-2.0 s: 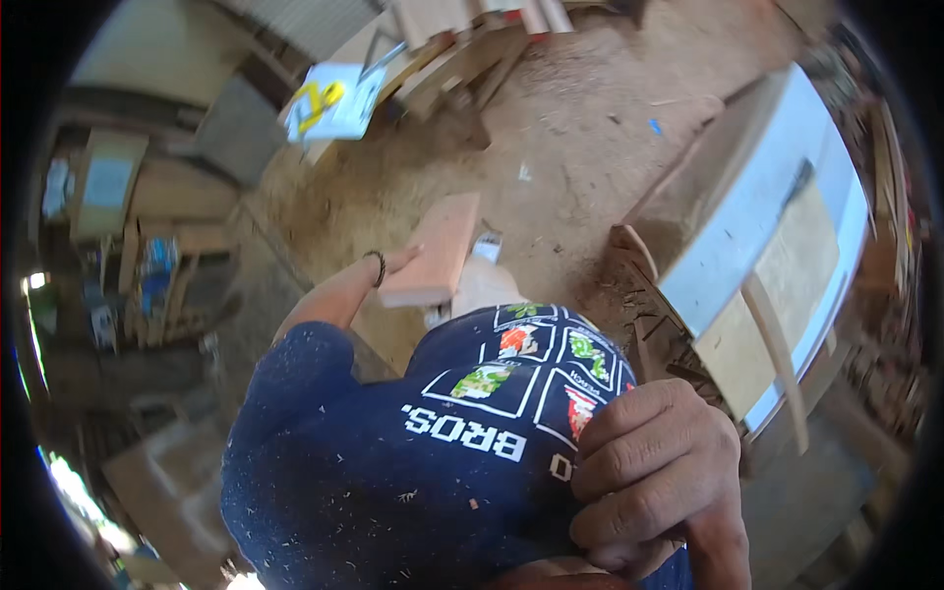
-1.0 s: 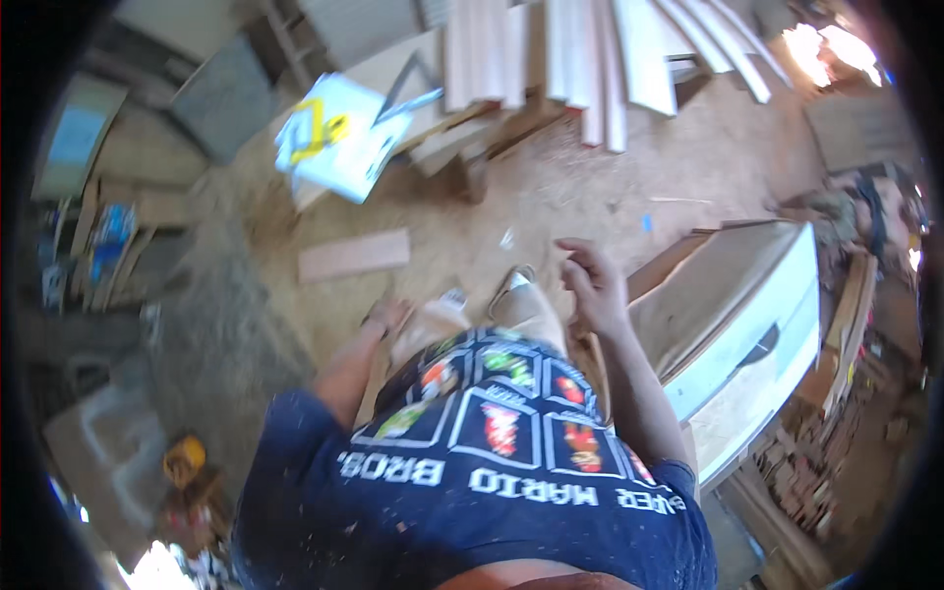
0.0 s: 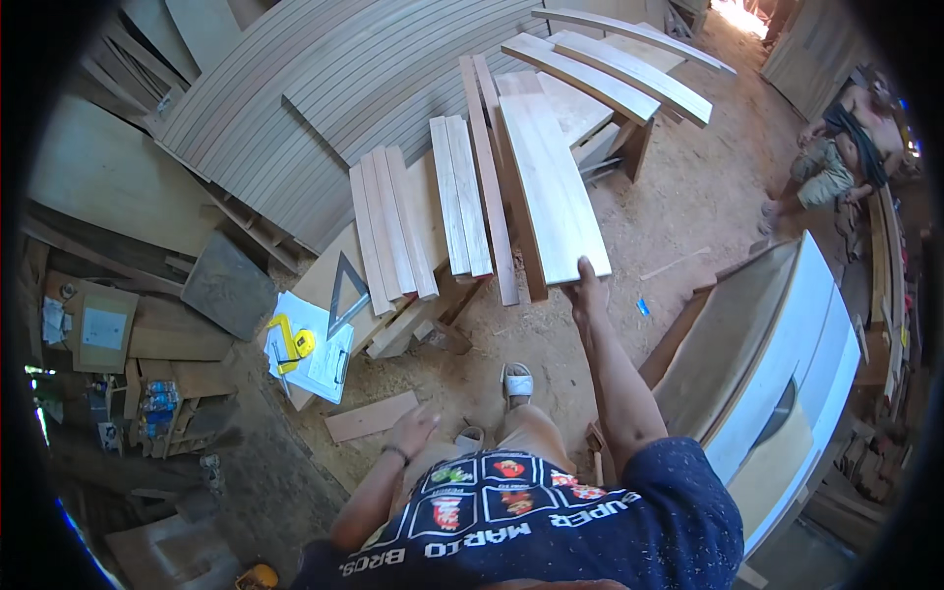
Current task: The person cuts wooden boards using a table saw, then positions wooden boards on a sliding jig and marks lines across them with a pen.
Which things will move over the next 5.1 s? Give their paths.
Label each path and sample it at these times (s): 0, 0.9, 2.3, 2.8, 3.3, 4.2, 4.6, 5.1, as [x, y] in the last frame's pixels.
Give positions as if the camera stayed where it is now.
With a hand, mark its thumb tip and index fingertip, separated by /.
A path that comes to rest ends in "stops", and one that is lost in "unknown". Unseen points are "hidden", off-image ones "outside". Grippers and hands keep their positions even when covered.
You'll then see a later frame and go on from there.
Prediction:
wide pale wooden board: [555, 189] [602, 545] [741, 530] [737, 521] [734, 521] [732, 521] [740, 511] [760, 479]
plywood sliding jig with fence: [776, 465] [776, 465] [710, 495] [703, 487] [703, 490] [700, 493] [711, 480] [726, 455]
left hand: [437, 420]/[427, 406] [611, 547]/[613, 567] [707, 547]/[736, 530] [711, 535]/[729, 521] [712, 536]/[726, 521] [709, 536]/[726, 522] [717, 528]/[731, 513] [738, 499]/[753, 483]
right hand: [583, 258]/[588, 255] [569, 583]/[564, 571] [767, 518]/[767, 516] [724, 536]/[755, 503] [723, 534]/[749, 500] [722, 532]/[748, 500] [724, 523]/[755, 492] [748, 493]/[775, 459]

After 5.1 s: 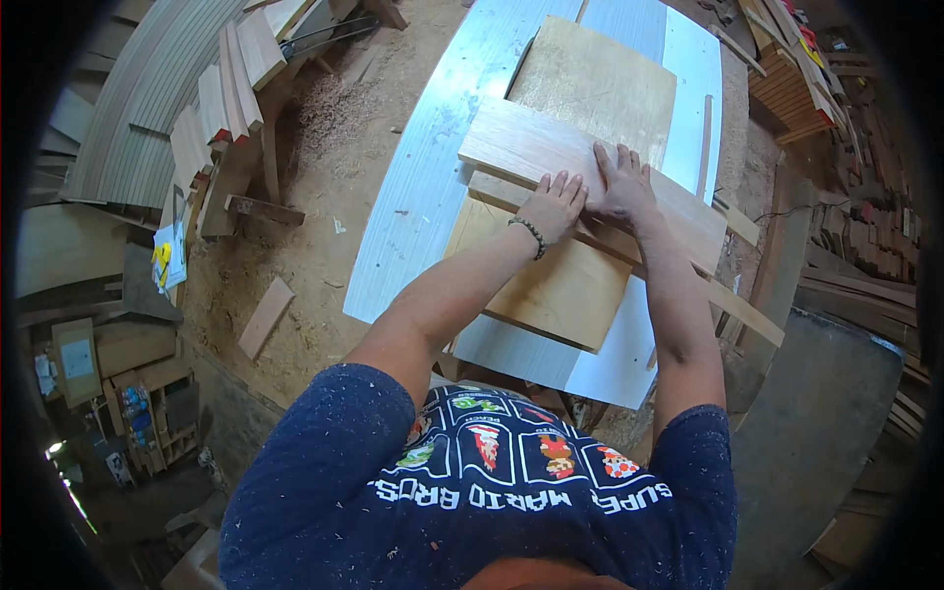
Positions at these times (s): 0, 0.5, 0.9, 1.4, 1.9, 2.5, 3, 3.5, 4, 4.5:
wide pale wooden board: [590, 174] [597, 155] [602, 138] [608, 125] [615, 110] [589, 179] [597, 214] [585, 229] [415, 187] [411, 119]
plywood sliding jig with fence: [568, 192] [571, 173] [576, 161] [581, 147] [583, 132] [564, 195] [566, 215] [548, 231] [559, 223] [559, 223]
left hand: [572, 214]/[583, 185] [579, 192]/[587, 165] [585, 174]/[593, 148] [589, 156]/[598, 132] [595, 137]/[602, 118] [572, 221]/[579, 199] [581, 252]/[586, 224] [536, 347]/[536, 328] [403, 265]/[412, 261] [368, 120]/[369, 128]
right hand: [589, 204]/[598, 143] [596, 183]/[603, 125] [602, 165]/[609, 111] [605, 151]/[612, 96] [610, 137]/[615, 84] [590, 205]/[598, 148] [641, 211]/[664, 204] [640, 253]/[668, 243] [441, 212]/[454, 229] [388, 276]/[410, 269]

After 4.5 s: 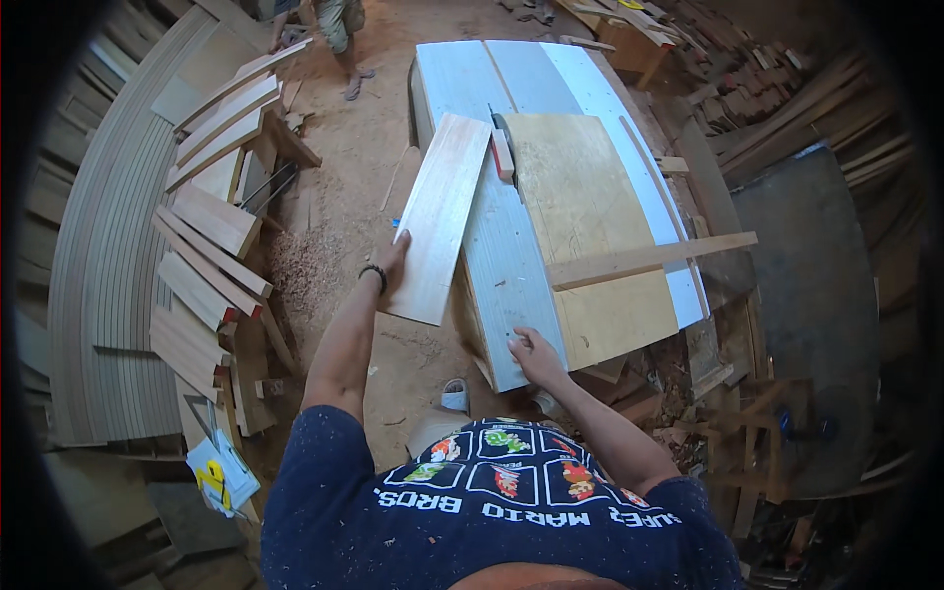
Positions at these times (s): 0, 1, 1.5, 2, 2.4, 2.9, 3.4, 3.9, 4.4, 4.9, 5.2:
wide pale wooden board: [440, 218] [403, 364] [445, 303] [533, 324] [638, 345] [618, 230] [595, 220] stops
red-edged wood offcut: [501, 153] [526, 247] [578, 410] [714, 464] hidden hidden hidden hidden hidden hidden hidden
left hand: [405, 233]/[397, 245] [353, 413]/[350, 422] [370, 354]/[364, 367] [440, 347]/[434, 353] [551, 349]/[536, 346] [622, 274]/[611, 237] [608, 271]/[596, 231] [610, 271]/[598, 240] [608, 259]/[604, 238] unknown
right hand: [512, 344]/[518, 332] [536, 271]/[549, 267] [573, 427]/[577, 430] [688, 472]/[687, 471] [667, 365]/[655, 355] [664, 227]/[654, 230] [624, 244]/[627, 234] [626, 245]/[598, 200] [622, 251]/[598, 204] [621, 250]/[599, 204] [619, 244]/[596, 197]

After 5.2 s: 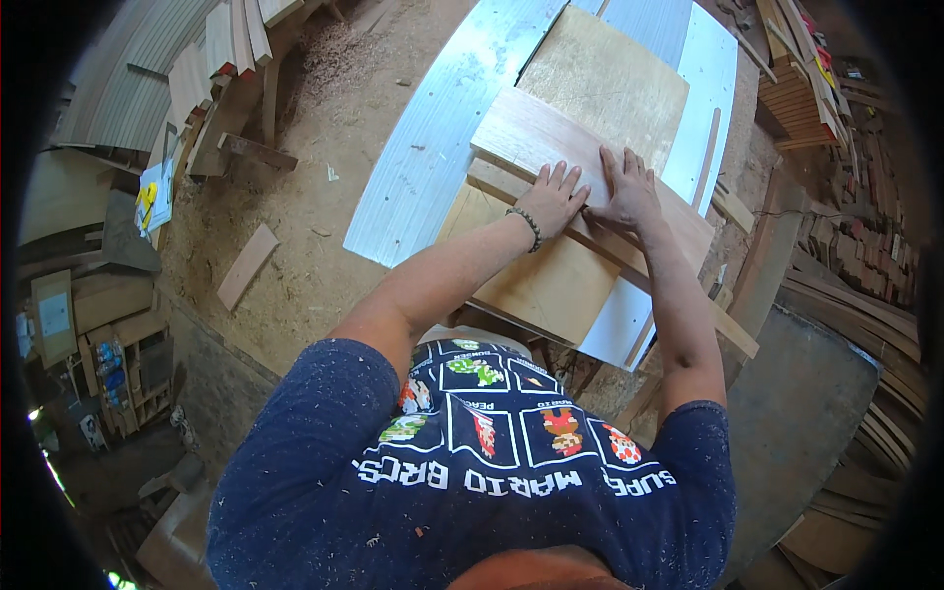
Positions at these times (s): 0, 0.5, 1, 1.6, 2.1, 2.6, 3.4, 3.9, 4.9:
wide pale wooden board: [590, 170] [603, 144] [608, 132] [614, 112] [625, 99] [621, 116] [599, 173] [487, 181] [433, 91]
plywood sliding jig with fence: [568, 181] [582, 154] [587, 139] [593, 117] [602, 102] [597, 114] [571, 174] [580, 166] [580, 166]
left hand: [572, 206]/[585, 184] [583, 171]/[592, 148] [589, 153]/[597, 131] [601, 130]/[607, 110] [608, 110]/[614, 95] [599, 130]/[606, 114] [568, 233]/[575, 204] [485, 251]/[479, 258] [369, 70]/[373, 64]

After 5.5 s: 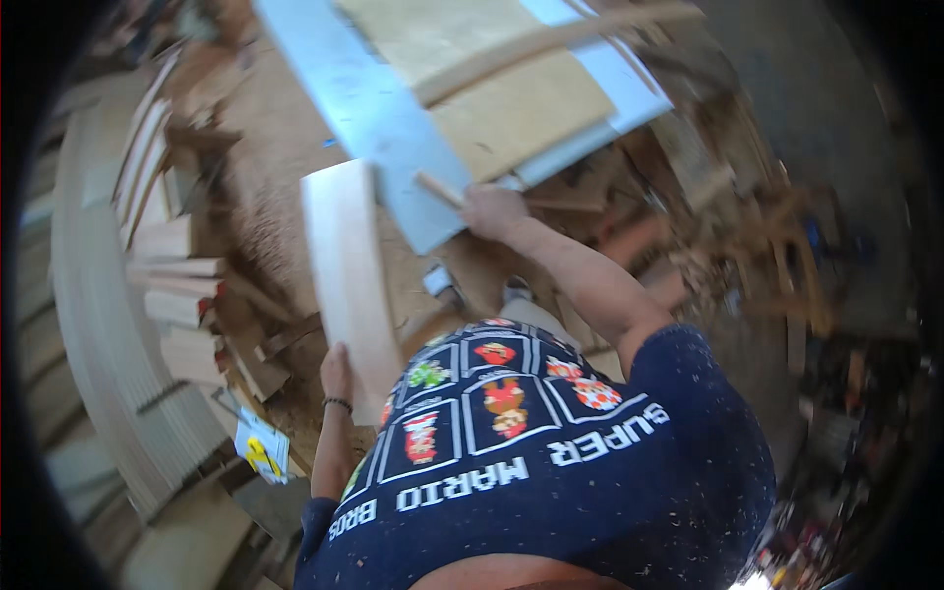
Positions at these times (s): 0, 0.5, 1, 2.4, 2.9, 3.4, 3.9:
wide pale wooden board: [351, 288] [328, 360] [429, 412] [358, 410] stops
wide reddish-brown wooden board: [162, 237] [162, 237] [162, 237] [162, 237] [163, 249] [156, 260] [198, 295]
thin pale wood offcut: [441, 192] [671, 305] hidden hidden hidden hidden hidden
left hand: [339, 343]/[345, 347] [343, 391]/[358, 391] [413, 437]/[428, 431] [417, 448]/[419, 444] [366, 422]/[381, 430] [255, 340]/[264, 339] [228, 263]/[250, 235]
right hand: [468, 214]/[479, 206] [659, 302]/[652, 313] [581, 299]/[587, 302] [260, 211]/[267, 212] [203, 205]/[211, 212] [218, 215]/[227, 213] [340, 297]/[356, 266]

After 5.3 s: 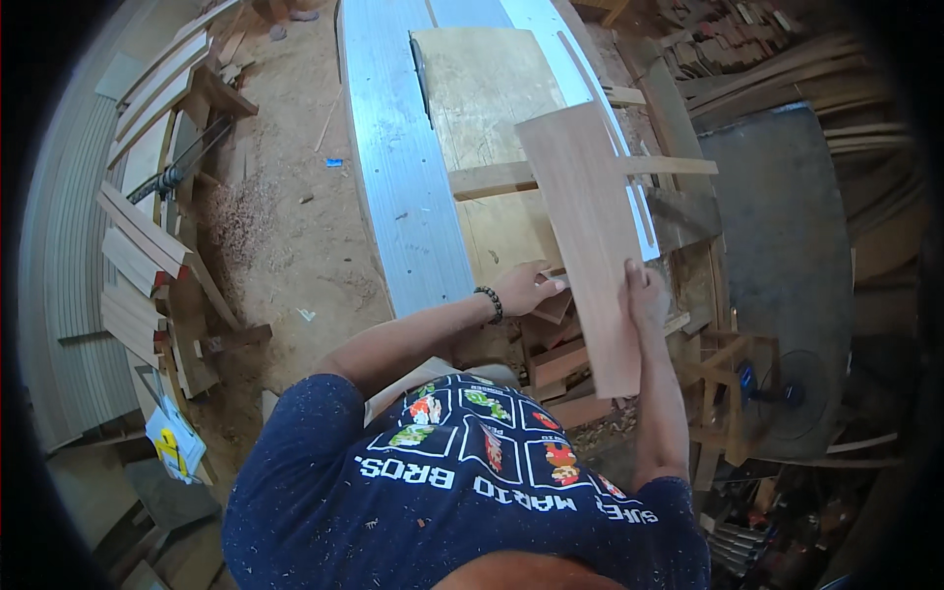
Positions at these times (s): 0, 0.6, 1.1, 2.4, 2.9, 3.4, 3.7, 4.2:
wide reddish-brown wooden board: [593, 243] [555, 115] [538, 111] [533, 127] [532, 130] [533, 126] [533, 123] [537, 100]
plywood sliding jig with fence: [494, 147] [516, 152] [511, 157] [510, 166] [509, 168] [509, 165] [509, 161] [502, 144]
left hand: [560, 285]/[552, 266] [559, 210]/[551, 180] [531, 175]/[526, 145] [535, 173]/[533, 151] unknown
right hand: [629, 263]/[637, 280] [569, 106]/[585, 101] [550, 146]/[535, 103] [553, 161]/[526, 113] [552, 160]/[525, 113] [553, 159]/[526, 112] [548, 163]/[524, 112] [538, 146]/[515, 95]

